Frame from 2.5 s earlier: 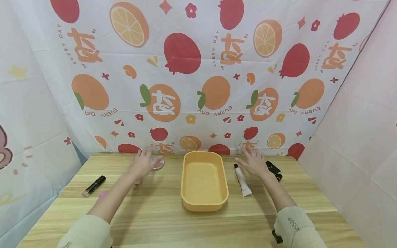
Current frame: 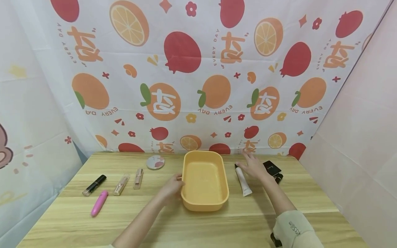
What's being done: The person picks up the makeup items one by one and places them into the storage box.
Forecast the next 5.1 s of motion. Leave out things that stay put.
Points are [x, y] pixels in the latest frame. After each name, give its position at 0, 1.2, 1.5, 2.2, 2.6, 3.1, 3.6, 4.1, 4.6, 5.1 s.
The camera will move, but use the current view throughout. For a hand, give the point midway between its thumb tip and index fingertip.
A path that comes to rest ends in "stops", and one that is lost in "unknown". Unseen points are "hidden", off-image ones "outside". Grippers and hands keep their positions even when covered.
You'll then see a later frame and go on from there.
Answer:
right hand: [229, 157] [229, 163] [229, 165] [228, 170] [228, 173] [229, 174] [229, 176] [229, 175] [227, 172] [226, 170]

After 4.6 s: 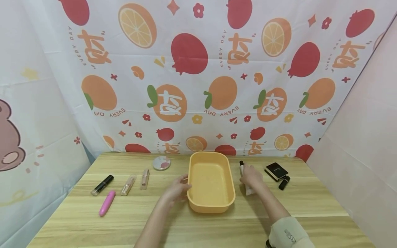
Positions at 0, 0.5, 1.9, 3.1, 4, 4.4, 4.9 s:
white cosmetic tube with black cap: [246, 179] [245, 178] [239, 175] [232, 175] [226, 175] stops
right hand: [233, 173] [232, 171] [227, 167] [219, 166] [214, 168] stops

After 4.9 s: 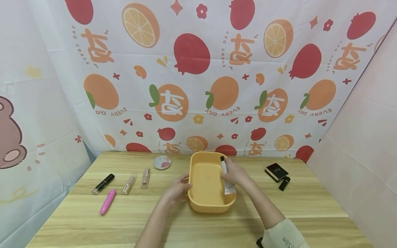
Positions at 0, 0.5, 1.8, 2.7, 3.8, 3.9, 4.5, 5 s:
white cosmetic tube with black cap: [226, 176] [225, 176] [196, 185] stops
right hand: [213, 169] [212, 169] [212, 168] [213, 167] [222, 161] [223, 161] [230, 161] [233, 163]

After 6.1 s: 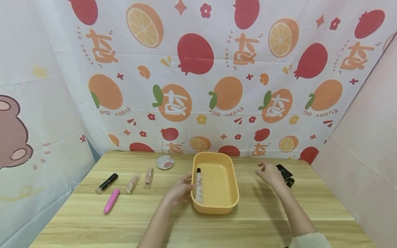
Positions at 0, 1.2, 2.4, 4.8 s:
right hand: [247, 170] [265, 174] unknown

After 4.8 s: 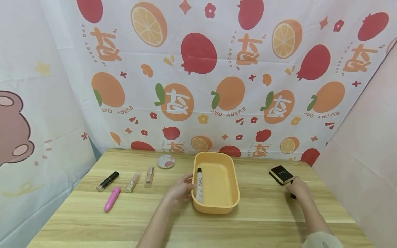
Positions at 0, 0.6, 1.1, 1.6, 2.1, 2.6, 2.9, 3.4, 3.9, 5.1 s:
small black cosmetic bottle: [292, 190] [281, 183] [272, 179] [265, 179] [262, 178] [257, 178] [254, 177] [248, 178] [244, 177] [231, 179]
right hand: [283, 186] [270, 179] [260, 175] [253, 173] [249, 173] [244, 173] [241, 172] [236, 173] [231, 173] [218, 175]

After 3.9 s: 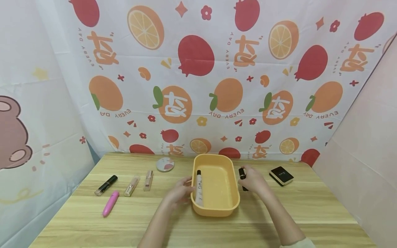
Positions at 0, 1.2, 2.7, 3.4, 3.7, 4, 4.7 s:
small black cosmetic bottle: [243, 179] [230, 181] [225, 180] [216, 185] [214, 185] stops
right hand: [231, 175] [217, 177] [212, 177] [203, 181] [201, 182] stops

